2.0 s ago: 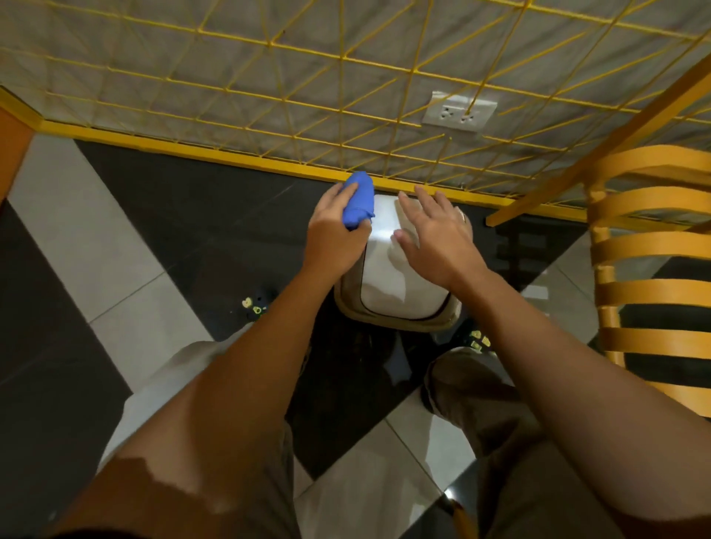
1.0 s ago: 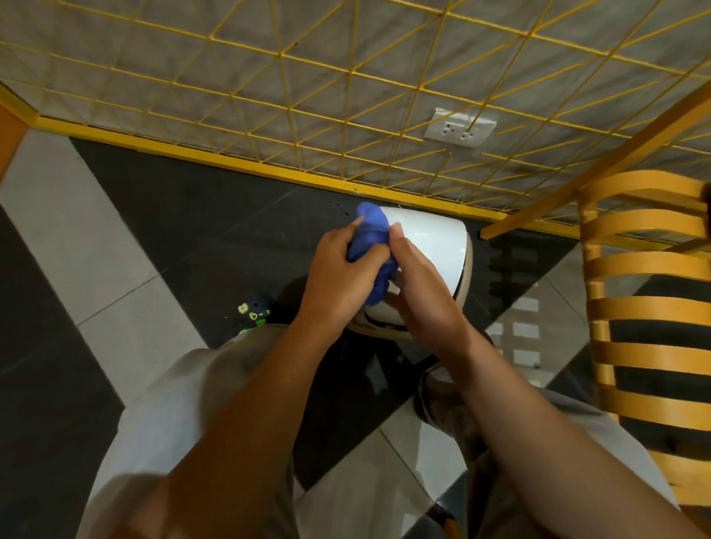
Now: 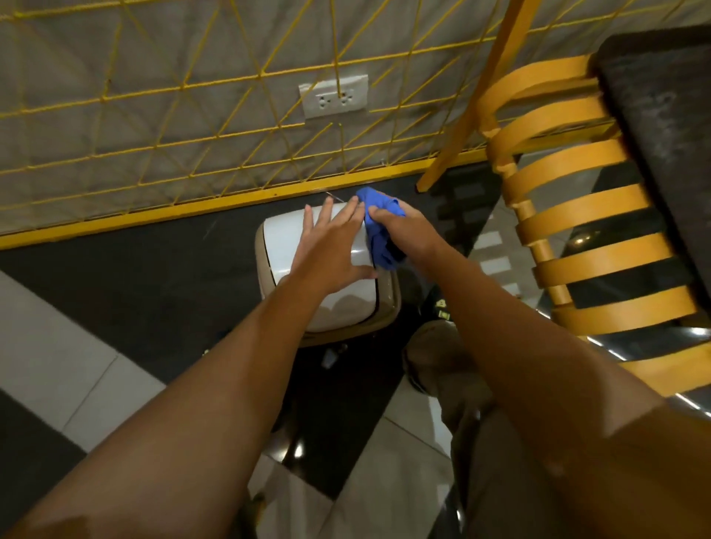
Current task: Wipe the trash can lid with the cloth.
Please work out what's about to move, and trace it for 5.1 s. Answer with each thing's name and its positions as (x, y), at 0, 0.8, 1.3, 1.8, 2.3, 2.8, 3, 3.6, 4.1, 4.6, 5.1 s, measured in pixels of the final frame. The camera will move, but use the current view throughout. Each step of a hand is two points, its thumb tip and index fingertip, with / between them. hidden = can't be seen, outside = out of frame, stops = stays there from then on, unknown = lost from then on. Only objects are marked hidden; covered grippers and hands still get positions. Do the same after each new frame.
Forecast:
blue cloth: (381, 226) (383, 226) (392, 304) (397, 332) (385, 316) (386, 304) (386, 317) (389, 326) (347, 253) (240, 246) (251, 283)
left hand: (382, 269)/(362, 197) (381, 271)/(363, 199) (383, 275)/(364, 201) (381, 274)/(366, 201) (379, 275)/(365, 203) (381, 272)/(366, 201) (381, 272)/(366, 200) (381, 272)/(366, 201) (337, 223)/(328, 210) (238, 236)/(220, 219) (247, 263)/(249, 265)
right hand: (372, 212)/(371, 210) (377, 210)/(374, 215) (393, 285)/(390, 294) (400, 309)/(398, 317) (388, 306)/(396, 284) (366, 322)/(394, 283) (367, 342)/(393, 302) (373, 345)/(391, 311) (348, 233)/(348, 223) (295, 286)/(283, 220) (309, 286)/(282, 219)

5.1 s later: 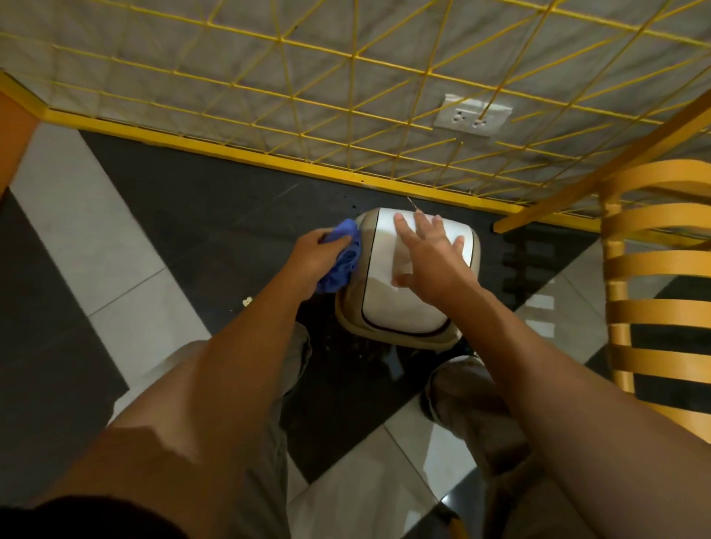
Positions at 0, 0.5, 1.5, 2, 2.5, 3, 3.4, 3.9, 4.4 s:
blue cloth: (341, 256) (339, 284) (343, 295) (338, 281) (374, 349) (414, 340) (433, 328) (499, 329) (508, 324)
left hand: (348, 236)/(343, 238) (343, 262)/(345, 260) (339, 283)/(324, 276) (336, 263)/(322, 253) (376, 333)/(347, 322) (410, 315)/(385, 301) (415, 297)/(439, 294) (518, 298)/(502, 297) (515, 308)/(492, 284)
right hand: (399, 279)/(399, 209) (396, 281)/(398, 211) (391, 279)/(398, 210) (390, 281)/(397, 211) (390, 279)/(398, 211) (406, 251)/(427, 211) (453, 295)/(422, 300) (503, 304)/(511, 332) (529, 297)/(499, 296)

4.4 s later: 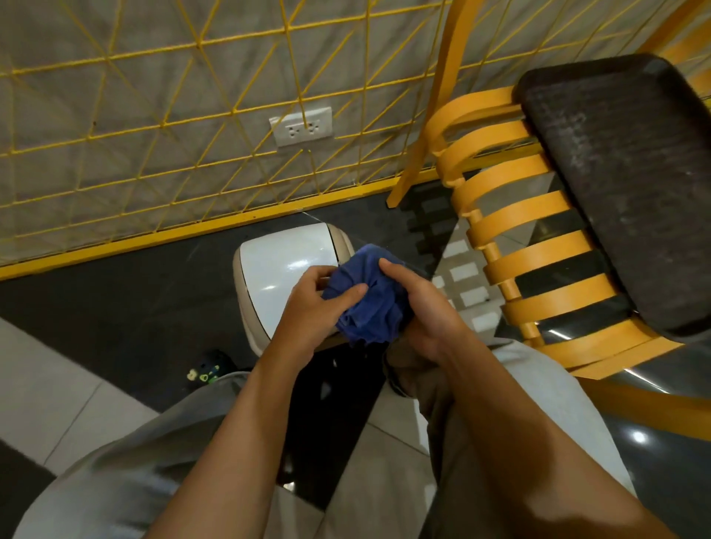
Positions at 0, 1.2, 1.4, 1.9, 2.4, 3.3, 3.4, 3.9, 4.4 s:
blue cloth: (372, 295) (350, 326) (344, 302) (344, 313) (335, 347) (334, 349) (327, 368) (332, 355) (301, 399)
small beige trash can with white lid: (295, 288) (278, 307) stops
left hand: (366, 279)/(347, 267) (321, 324)/(334, 255) (316, 325)/(332, 253) (317, 324)/(332, 254) stops
right hand: (374, 266)/(361, 273) (342, 310)/(345, 298) (344, 303)/(342, 298) (346, 305)/(347, 299) (334, 325)/(339, 323) (332, 320)/(336, 325) (324, 341)/(329, 345) (324, 326)/(329, 330) (309, 370)/(308, 383)

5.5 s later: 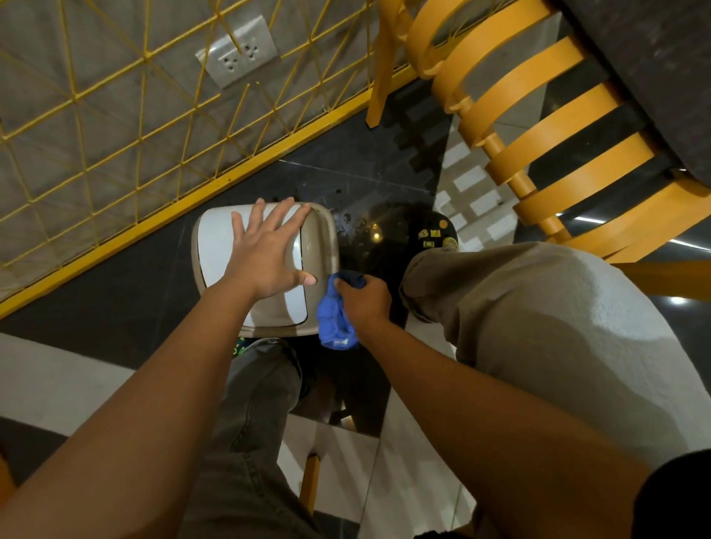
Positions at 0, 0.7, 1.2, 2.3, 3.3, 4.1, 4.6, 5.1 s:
blue cloth: (338, 312) (339, 305) (321, 360) (338, 260) (325, 305) (298, 249) (290, 246) (297, 251)
small beige trash can with white lid: (265, 270) (263, 268) (275, 282) (265, 283) (249, 299) stops
left hand: (316, 272)/(305, 198) (314, 272)/(292, 190) (319, 310)/(326, 234) (323, 297)/(273, 228) (258, 268)/(220, 248) (260, 269)/(221, 248) stops
right hand: (336, 280)/(338, 288) (333, 272)/(341, 275) (324, 326)/(330, 329) (331, 235)/(337, 233) (309, 279)/(320, 276) (278, 222)/(291, 224) (269, 223)/(278, 228) (281, 224)/(294, 229)

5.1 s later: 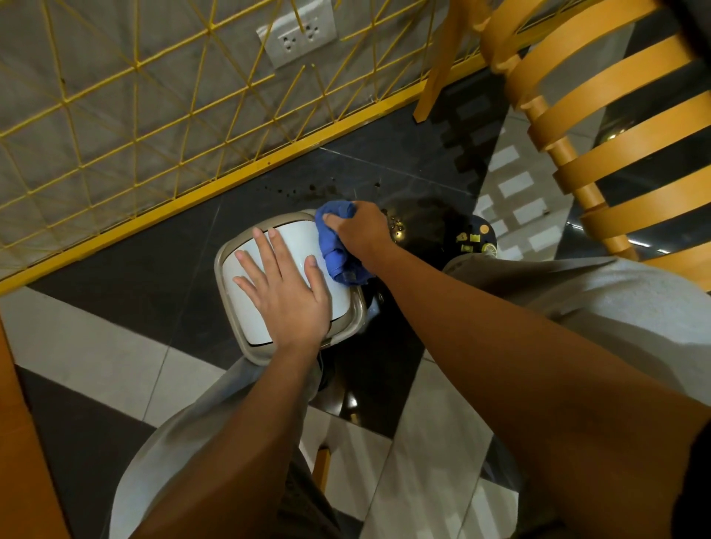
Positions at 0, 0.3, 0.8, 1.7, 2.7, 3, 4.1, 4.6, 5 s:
blue cloth: (340, 242) (367, 294) (349, 238) (357, 286) (351, 388) (376, 358) (375, 312) (354, 293) (364, 300)
small beige trash can with white lid: (290, 287) (288, 287) (289, 284) (288, 286) (295, 278) (298, 277) (287, 304) stops
left hand: (307, 259)/(271, 233) (307, 258)/(270, 233) (306, 259)/(270, 231) (306, 258)/(271, 233) (322, 261)/(292, 222) (330, 273)/(311, 222) (337, 292)/(298, 244) (332, 285)/(295, 245) (331, 285)/(294, 244)
right hand: (328, 213)/(339, 219) (350, 263)/(360, 265) (331, 214)/(343, 213) (348, 257)/(358, 253) (337, 363)/(343, 363) (366, 332)/(377, 321) (373, 297)/(373, 287) (350, 272)/(353, 266) (353, 282)/(359, 277)

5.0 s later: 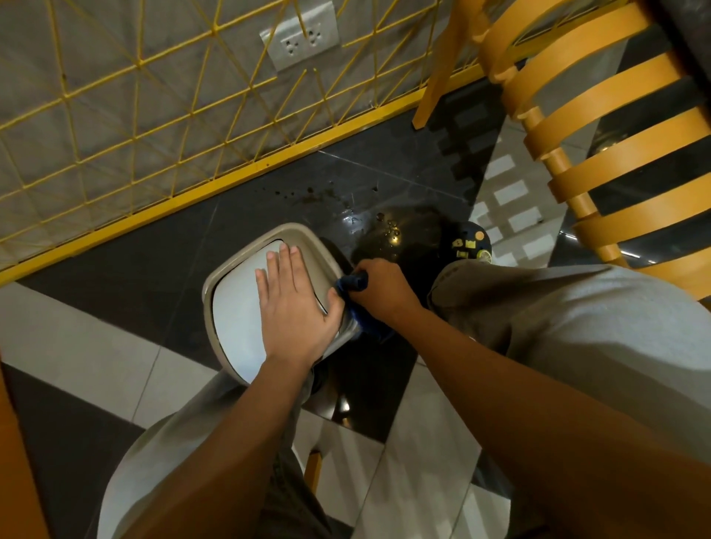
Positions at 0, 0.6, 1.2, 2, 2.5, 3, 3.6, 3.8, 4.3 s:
blue cloth: (360, 302) (320, 223) (366, 312) (352, 232) (326, 214) (327, 213) (328, 214) (350, 231) (367, 280)
small beige trash can with white lid: (279, 304) (276, 299) (283, 296) (288, 288) stops
left hand: (328, 287)/(292, 245) (324, 283)/(286, 242) (341, 299)/(317, 245) (333, 287)/(307, 249) (336, 290)/(307, 249) (336, 288)/(307, 247) stops
right hand: (350, 285)/(356, 280) (301, 212)/(301, 203) (357, 294)/(360, 286) (345, 227)/(344, 221) (314, 212)/(311, 206) (318, 212)/(316, 205) (319, 202)/(313, 200) (334, 216)/(340, 214) (355, 259)/(357, 253)

